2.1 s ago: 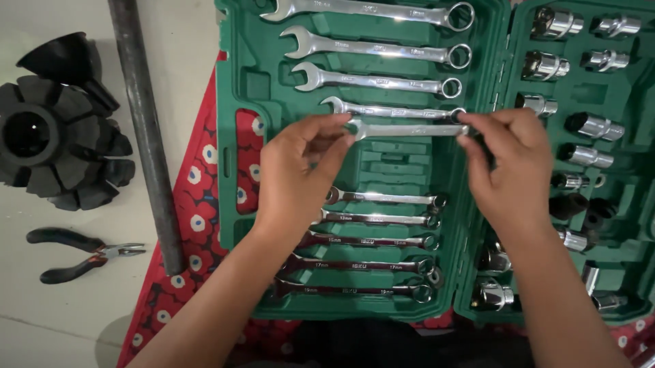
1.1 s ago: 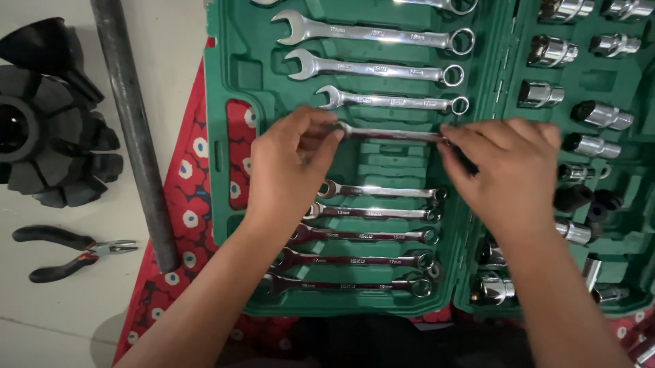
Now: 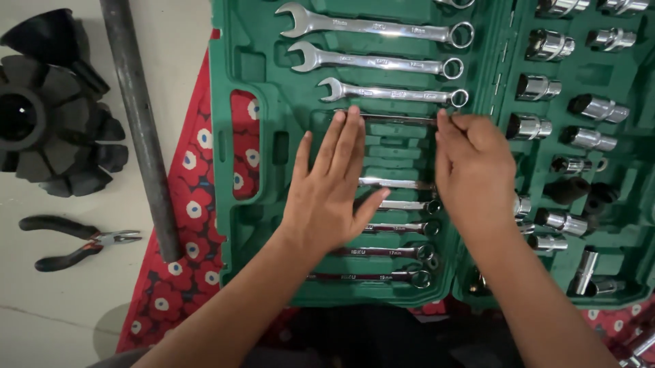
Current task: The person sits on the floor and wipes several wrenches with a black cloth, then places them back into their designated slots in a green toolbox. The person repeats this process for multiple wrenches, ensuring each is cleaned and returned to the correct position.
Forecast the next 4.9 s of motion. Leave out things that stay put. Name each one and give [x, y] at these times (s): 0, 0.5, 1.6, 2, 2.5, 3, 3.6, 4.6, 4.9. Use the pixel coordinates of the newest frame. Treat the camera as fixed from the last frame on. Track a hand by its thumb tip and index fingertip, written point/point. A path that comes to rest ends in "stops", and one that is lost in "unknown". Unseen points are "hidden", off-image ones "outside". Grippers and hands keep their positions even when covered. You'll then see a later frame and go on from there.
left hand: [391, 188]/[364, 123] [386, 187]/[359, 120] [413, 225]/[364, 148] [313, 115]/[306, 95] [332, 118]/[318, 125] [319, 124]/[337, 106] [341, 114]/[320, 111] [404, 192]/[365, 112] [405, 188]/[363, 111]
right hand: [440, 130]/[441, 111] [435, 165]/[435, 118] [448, 156]/[439, 114] [444, 126]/[448, 110] [434, 127]/[444, 111] [439, 126]/[441, 111] [444, 118]/[445, 118] [426, 167]/[436, 111] [427, 167]/[433, 111]

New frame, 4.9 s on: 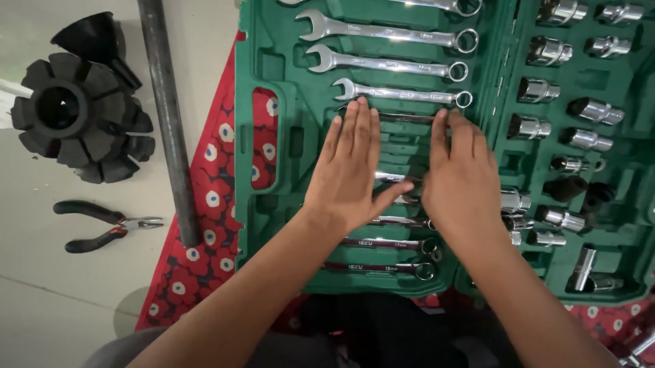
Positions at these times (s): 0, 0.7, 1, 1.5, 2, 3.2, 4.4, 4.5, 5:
smallest silver combination wrench: hidden hidden hidden hidden hidden outside [612, 294] [613, 304] [581, 282]
left hand: [413, 185]/[375, 113] [413, 178]/[370, 112] [402, 166]/[366, 111] [423, 203]/[371, 128] [445, 255]/[436, 183] outside outside outside outside
right hand: [434, 166]/[441, 114] [436, 165]/[439, 116] [433, 159]/[436, 116] [450, 156]/[446, 108] [490, 176]/[470, 138] [651, 323]/outside [606, 293]/[627, 296] [602, 297]/[619, 297] [574, 286]/[582, 280]

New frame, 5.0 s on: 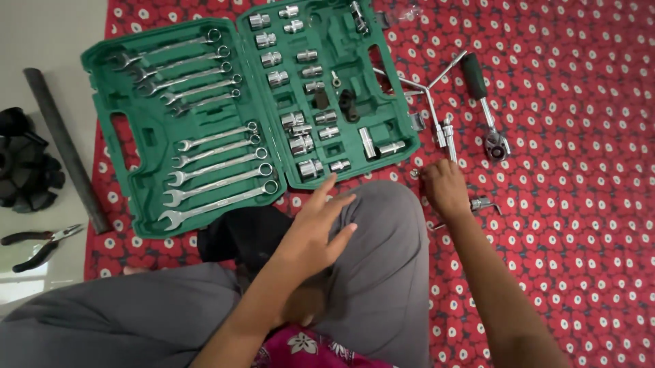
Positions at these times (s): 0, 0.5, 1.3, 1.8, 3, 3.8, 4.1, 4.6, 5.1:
smallest silver combination wrench: [428, 174] [471, 165] [227, 166] [175, 166] [247, 185] [231, 170] [238, 157] [239, 164] [239, 175]
black cloth: [248, 237] [248, 237] [248, 237] [271, 213] [243, 194] [271, 177] [243, 188] [247, 188] [264, 177]
left hand: [353, 228]/[353, 196] [367, 232]/[367, 197] [208, 198]/[211, 203] [153, 152]/[200, 162] [242, 189]/[256, 205] [222, 185]/[229, 203] [227, 185]/[232, 200] [230, 187]/[237, 202] [233, 196]/[235, 205]
right hand: [425, 179]/[427, 171] [472, 165]/[468, 163] [232, 189]/[242, 174] [275, 177]/[274, 177] [263, 175]/[253, 160] [288, 146]/[285, 144] [255, 173]/[254, 169] [258, 170]/[255, 167] [286, 146]/[283, 141]

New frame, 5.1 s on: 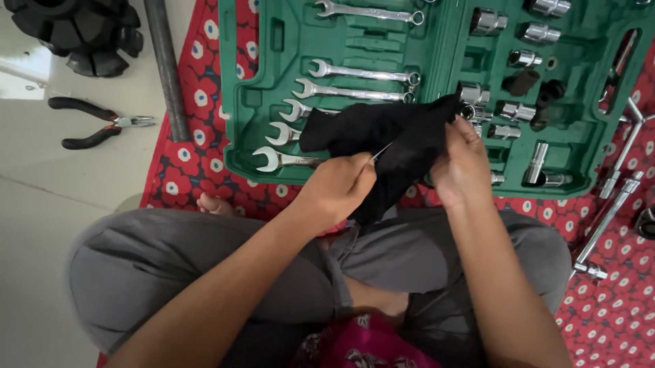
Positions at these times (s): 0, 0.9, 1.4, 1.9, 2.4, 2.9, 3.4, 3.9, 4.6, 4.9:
smallest silver combination wrench: [387, 149] [399, 132] [358, 141] [356, 112] [391, 120] [395, 145] [399, 144] [398, 138] [403, 133] [421, 136]
black cloth: [391, 145] [367, 149] [358, 185] [374, 166] [404, 157] [407, 151] [404, 151] [401, 151] [407, 150] [391, 163]
left hand: [371, 174]/[362, 180] [366, 169]/[364, 170] [361, 125]/[361, 138] [335, 95]/[343, 113] [353, 116]/[363, 129] [373, 163]/[381, 176] [372, 153]/[375, 177] [371, 153]/[369, 169] [365, 148]/[376, 153] [368, 153]/[381, 165]
right hand: [443, 123]/[444, 117] [396, 147]/[393, 135] [370, 167]/[356, 161] [417, 140]/[422, 139] [458, 120]/[458, 115] [461, 117]/[454, 109] [444, 141]/[446, 124] [455, 118]/[457, 106] [469, 125]/[465, 111] [420, 150]/[421, 132]

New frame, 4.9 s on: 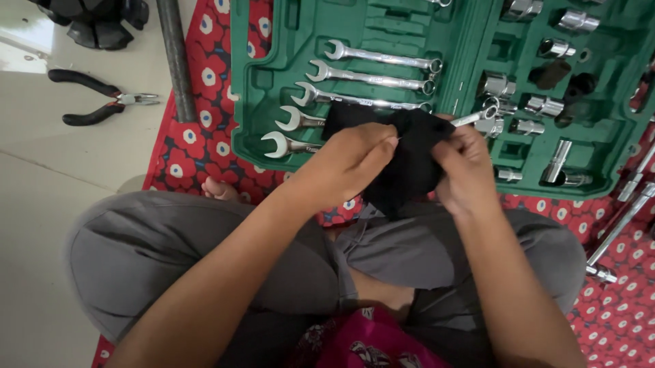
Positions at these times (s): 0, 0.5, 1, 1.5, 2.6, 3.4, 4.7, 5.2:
smallest silver combination wrench: [442, 127] [421, 130] [444, 125] [448, 109] [376, 110] [371, 106] [411, 143] [446, 125]
black cloth: [404, 153] [429, 147] [399, 152] [403, 145] [395, 163] [399, 166] [406, 151] [447, 147]
left hand: [384, 143]/[397, 155] [377, 129]/[359, 160] [386, 141]/[386, 164] [395, 148]/[387, 147] [366, 79]/[342, 141] [404, 125]/[405, 134] [391, 157]/[398, 177] [393, 130]/[387, 168]
right hand: [435, 141]/[438, 123] [478, 131]/[483, 111] [418, 146]/[425, 135] [426, 136]/[425, 127] [426, 148]/[434, 150] [416, 146]/[417, 144] [435, 132]/[438, 134] [502, 119]/[509, 109]

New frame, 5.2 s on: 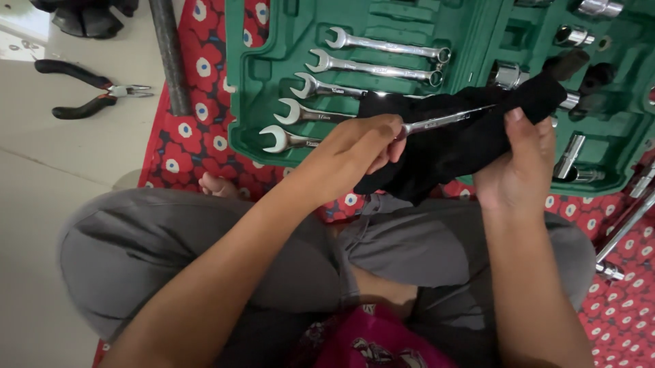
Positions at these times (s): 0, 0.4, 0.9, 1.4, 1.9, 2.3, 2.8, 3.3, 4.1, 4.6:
smallest silver combination wrench: [450, 119] [455, 119] [451, 123] [436, 120] [441, 120] [446, 123] [449, 118] [450, 119] [443, 114] [435, 111]
black cloth: [450, 141] [413, 149] [407, 147] [408, 146] [440, 138] [447, 140] [448, 133] [450, 132] [447, 131] [441, 131]
left hand: [394, 125]/[387, 164] [403, 142]/[396, 167] [400, 146]/[390, 161] [388, 137]/[391, 148] [393, 127]/[376, 157] [397, 122]/[365, 149] [400, 127]/[380, 159] [396, 129]/[380, 157] [382, 110]/[347, 142] [378, 110]/[346, 139]
right hand: [511, 112]/[518, 102] [416, 138]/[429, 133] [420, 134]/[425, 133] [425, 123]/[435, 138] [515, 109]/[523, 101] [523, 117]/[513, 106] [537, 109]/[523, 98] [542, 114]/[529, 99] [531, 121]/[512, 97] [520, 118]/[509, 97]

